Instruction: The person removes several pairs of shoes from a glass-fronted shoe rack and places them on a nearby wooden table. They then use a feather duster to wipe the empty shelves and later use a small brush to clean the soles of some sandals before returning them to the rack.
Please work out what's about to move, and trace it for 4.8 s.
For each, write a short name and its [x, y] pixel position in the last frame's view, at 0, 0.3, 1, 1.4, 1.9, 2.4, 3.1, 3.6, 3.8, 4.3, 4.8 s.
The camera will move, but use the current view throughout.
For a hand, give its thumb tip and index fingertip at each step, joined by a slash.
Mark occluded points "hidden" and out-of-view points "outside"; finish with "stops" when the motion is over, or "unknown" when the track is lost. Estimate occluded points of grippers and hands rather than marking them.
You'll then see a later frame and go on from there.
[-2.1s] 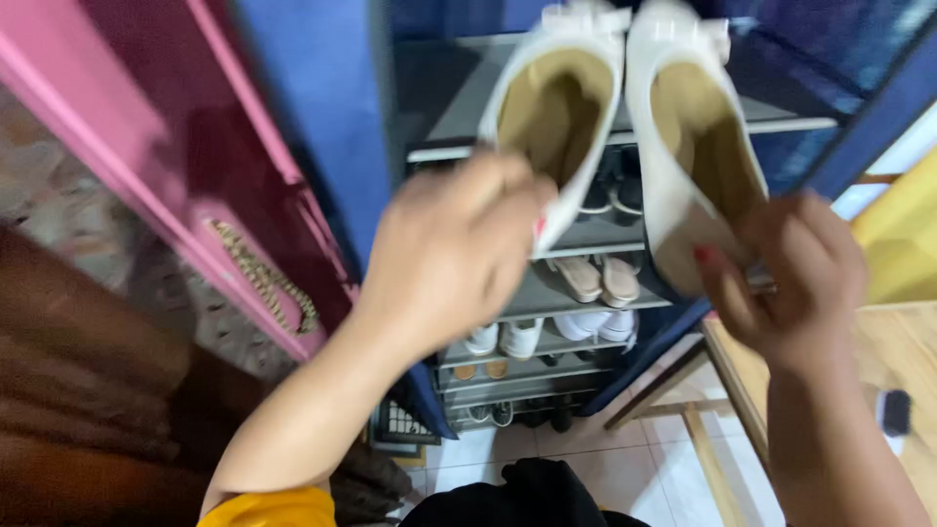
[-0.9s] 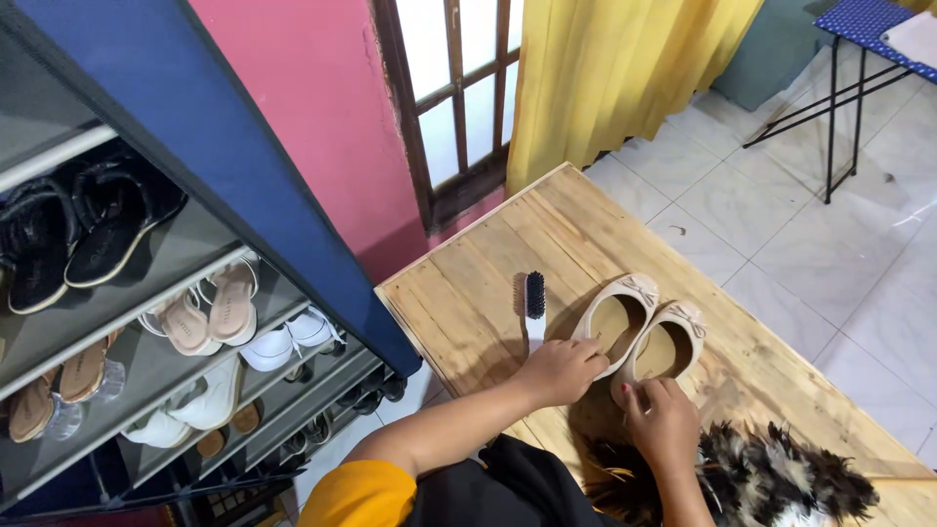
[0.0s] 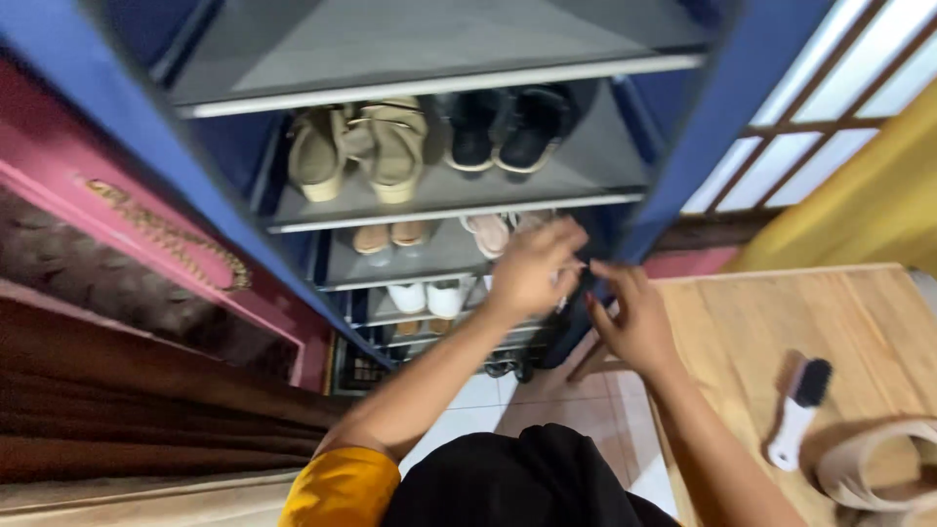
black slide sandal: [471, 129] [456, 129] [446, 128] [639, 249] [878, 342] [902, 330] [871, 323] [860, 309] stops
black slide sandal: [533, 129] [522, 132] [538, 134] [746, 330] [936, 429] outside [917, 387] [904, 363] stops
left hand: [575, 268]/[581, 238] [476, 186]/[470, 132] [461, 187]/[443, 142] [580, 360]/[590, 290] [829, 396]/[843, 347] [857, 377]/[876, 336] [807, 377]/[838, 348] [785, 403]/[807, 359] [752, 385]/[776, 344] [577, 321]/[574, 285] [367, 193]/[351, 153]
right hand: [589, 298]/[598, 265] [488, 196]/[513, 131] [526, 196]/[537, 155] [818, 423]/[835, 380] [936, 487]/outside [893, 428]/[935, 412] [834, 426]/[874, 405] [805, 418]/[834, 391] [773, 387]/[784, 358] [586, 326]/[578, 296] [400, 212]/[411, 146]

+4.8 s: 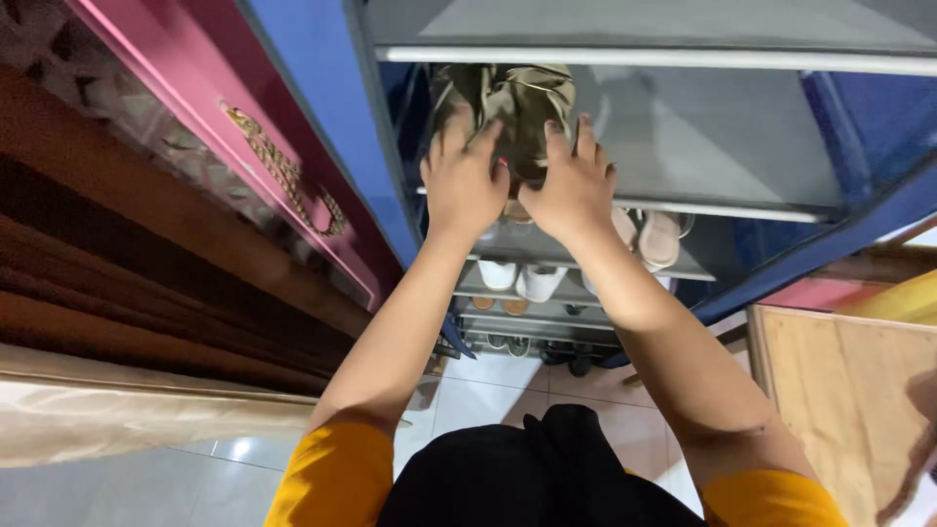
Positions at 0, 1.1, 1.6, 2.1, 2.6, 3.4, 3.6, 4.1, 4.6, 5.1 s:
khaki pointed mule with metallic straps: [461, 110] [669, 255] outside outside outside outside stops
khaki pointed mule with metallic straps: [537, 110] [759, 302] outside outside outside outside stops
pale pink strappy sandal: [622, 227] [622, 227] [622, 227] [622, 227] [622, 227] [622, 227] [622, 227] [622, 227] [602, 228] [622, 230]
pale pink strappy sandal: [659, 239] [659, 239] [659, 239] [659, 239] [659, 239] [659, 239] [659, 239] [659, 239] [648, 228] [677, 258]
left hand: [498, 166]/[493, 121] [598, 357]/[615, 332] outside outside outside outside outside [669, 338]/[687, 288] [607, 259]/[614, 217] [614, 282]/[631, 251]
right hand: [526, 191]/[555, 123] [762, 474]/[807, 434] outside outside outside outside outside [681, 345]/[708, 306] [618, 248]/[636, 222] [659, 309]/[679, 279]

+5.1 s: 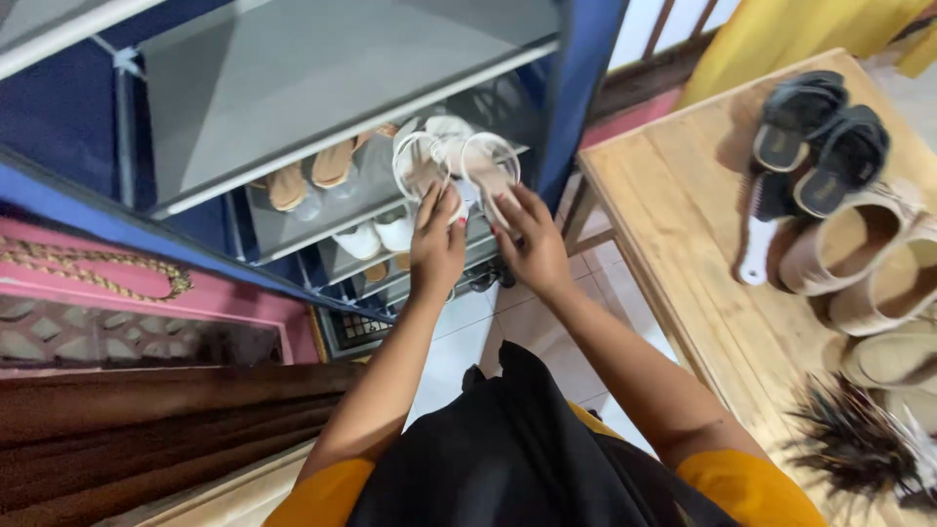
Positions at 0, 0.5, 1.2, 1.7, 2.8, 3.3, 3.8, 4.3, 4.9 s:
pale pink strappy sandal: [429, 173] [636, 281] [694, 214] [684, 205] [692, 189] [682, 191] stops
pale pink strappy sandal: [490, 176] [692, 290] [752, 219] [757, 216] [735, 204] stops
tan sandal with clear heel: [287, 187] [287, 187] [287, 187] [287, 187] [287, 187] [269, 213] [298, 225] [306, 236] [568, 271]
tan sandal with clear heel: [335, 162] [335, 162] [335, 162] [335, 162] [335, 162] [335, 162] [325, 209] [368, 193] [699, 275]
left hand: [455, 222]/[452, 187] [642, 345]/[663, 320] [694, 280]/[714, 249] [671, 270]/[687, 239] [639, 250]/[650, 222] [312, 215]/[296, 202] [325, 223]/[309, 213] [342, 271]/[308, 245] [584, 360]/[568, 325]
right hand: [499, 228]/[500, 194] [689, 369]/[712, 344] [724, 273]/[752, 252] [743, 270]/[769, 252] [674, 236]/[691, 207] [374, 217]/[366, 189] [330, 218]/[327, 202] [368, 250]/[348, 207] [641, 358]/[654, 325]

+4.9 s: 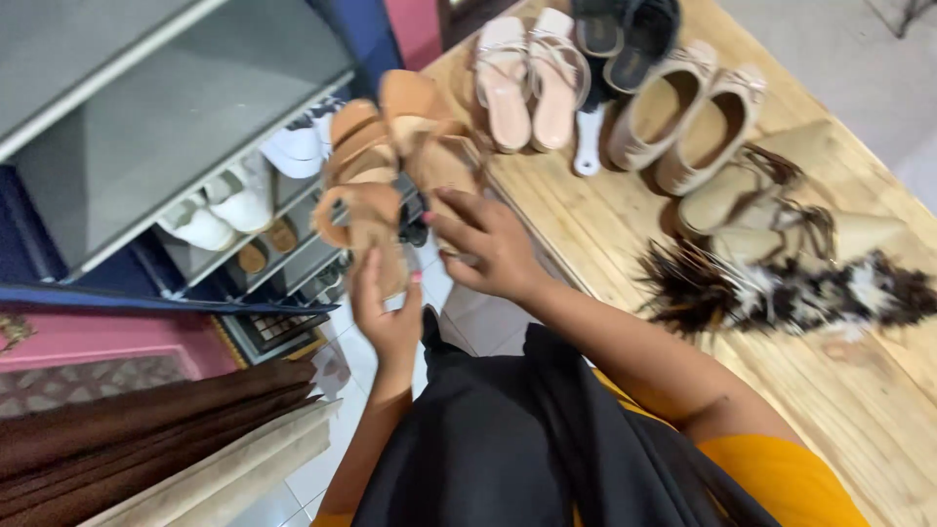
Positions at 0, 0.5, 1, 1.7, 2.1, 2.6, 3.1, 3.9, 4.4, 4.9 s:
tan sandal with clear heel: [363, 198] [585, 215] [625, 209] [632, 204] [605, 194] stops
tan sandal with clear heel: [436, 154] [657, 217] [694, 215] [661, 205] stops
white lace-up canvas sneaker: [293, 149] [293, 149] [293, 149] [293, 149] [293, 149] [293, 149] [293, 149] [310, 157] [321, 161] [320, 185]
white lace-up canvas sneaker: [328, 124] [328, 124] [328, 124] [328, 124] [328, 124] [328, 124] [328, 124] [348, 144] [359, 155] [363, 164]
black and white feather duster: [791, 293] [791, 293] [791, 293] [791, 293] [810, 279] [851, 341] [793, 347] stops
left hand: [414, 277]/[377, 249] [590, 295]/[577, 253] [641, 288]/[629, 243] [650, 294]/[642, 235] [695, 339]/[728, 314] [742, 399]/[771, 370] [673, 300]/[669, 279] [339, 187]/[332, 162] [338, 177]/[332, 161] [364, 218]/[359, 207]
right hand: [446, 255]/[430, 218] [633, 287]/[647, 254] [660, 284]/[675, 251] [655, 307]/[743, 253] [744, 302]/[771, 288] [770, 378]/[785, 389] [685, 240]/[699, 215] [354, 173]/[353, 152] [367, 164]/[369, 150] [398, 207]/[403, 198]

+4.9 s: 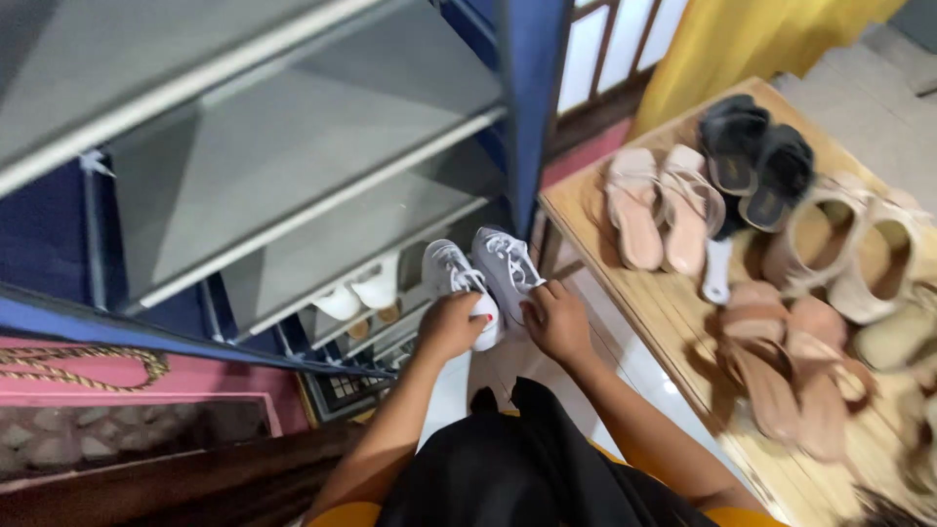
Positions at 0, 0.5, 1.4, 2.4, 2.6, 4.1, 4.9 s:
white lace-up canvas sneaker: [460, 288] [771, 423] outside outside stops
white lace-up canvas sneaker: [508, 272] [815, 448] outside outside stops
off-white sneaker with raised tongue: [337, 302] [337, 302] [337, 302] [337, 302] [337, 302] [389, 339] [671, 359]
off-white sneaker with raised tongue: [376, 284] [376, 284] [376, 284] [376, 284] [376, 284] [416, 318] [803, 419]
left hand: [487, 318]/[480, 305] [800, 501]/[791, 454] outside [798, 366]/[816, 333] [601, 342]/[605, 311] [396, 339]/[383, 334] [735, 447]/[709, 416]
right hand: [525, 310]/[531, 301] [846, 487]/[865, 498] outside [809, 372]/[821, 353] [612, 341]/[607, 326] [422, 339]/[425, 319] [804, 513]/[842, 505]

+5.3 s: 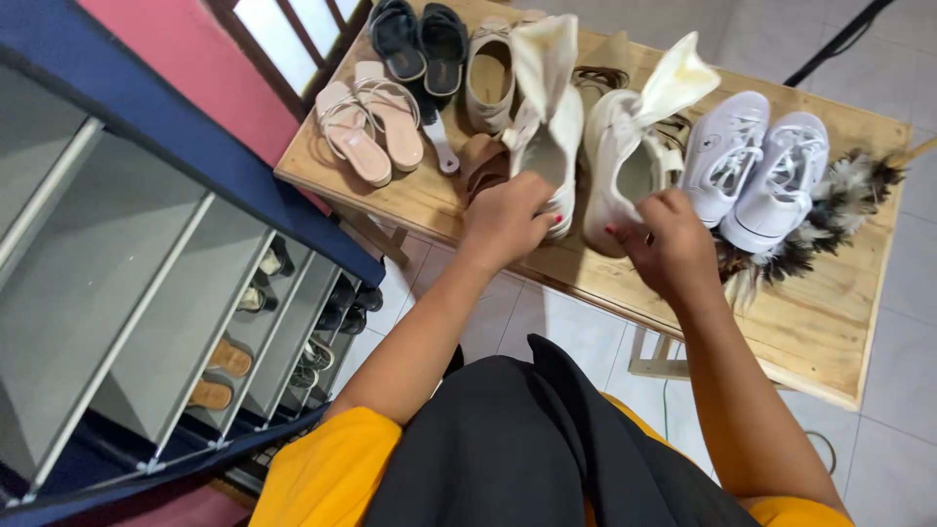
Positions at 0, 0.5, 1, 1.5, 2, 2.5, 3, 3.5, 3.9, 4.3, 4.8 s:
off-white sneaker with raised tongue: [542, 143] [638, 116] [610, 151] stops
off-white sneaker with raised tongue: [627, 161] [696, 135] [675, 132] [628, 200] stops
black strappy heel with cream insole: [256, 297] [256, 297] [256, 297] [256, 297] [256, 297] [256, 297] [264, 311] [272, 324] [269, 332] [249, 349] [289, 282]
black strappy heel with cream insole: [275, 259] [275, 259] [275, 259] [275, 259] [275, 259] [275, 259] [282, 282] [287, 303] [294, 305] [291, 315] [333, 224]
left hand: [551, 216]/[551, 197] [625, 186]/[632, 172] [610, 219]/[619, 172] [439, 256]/[416, 220] [312, 346]/[293, 326] [284, 342]/[262, 338] [288, 322]/[263, 325] [278, 318]/[274, 322] [302, 338]/[293, 335] [278, 352]/[271, 336] [314, 305]/[295, 282]
right hand: [609, 230]/[636, 216] [653, 193]/[674, 192] [634, 206]/[648, 196] [435, 258]/[427, 243] [309, 348]/[301, 332] [316, 326]/[316, 306] [290, 315]/[283, 293] [291, 307]/[290, 296] [320, 326]/[314, 307] [327, 339]/[322, 315] [388, 277]/[382, 250]

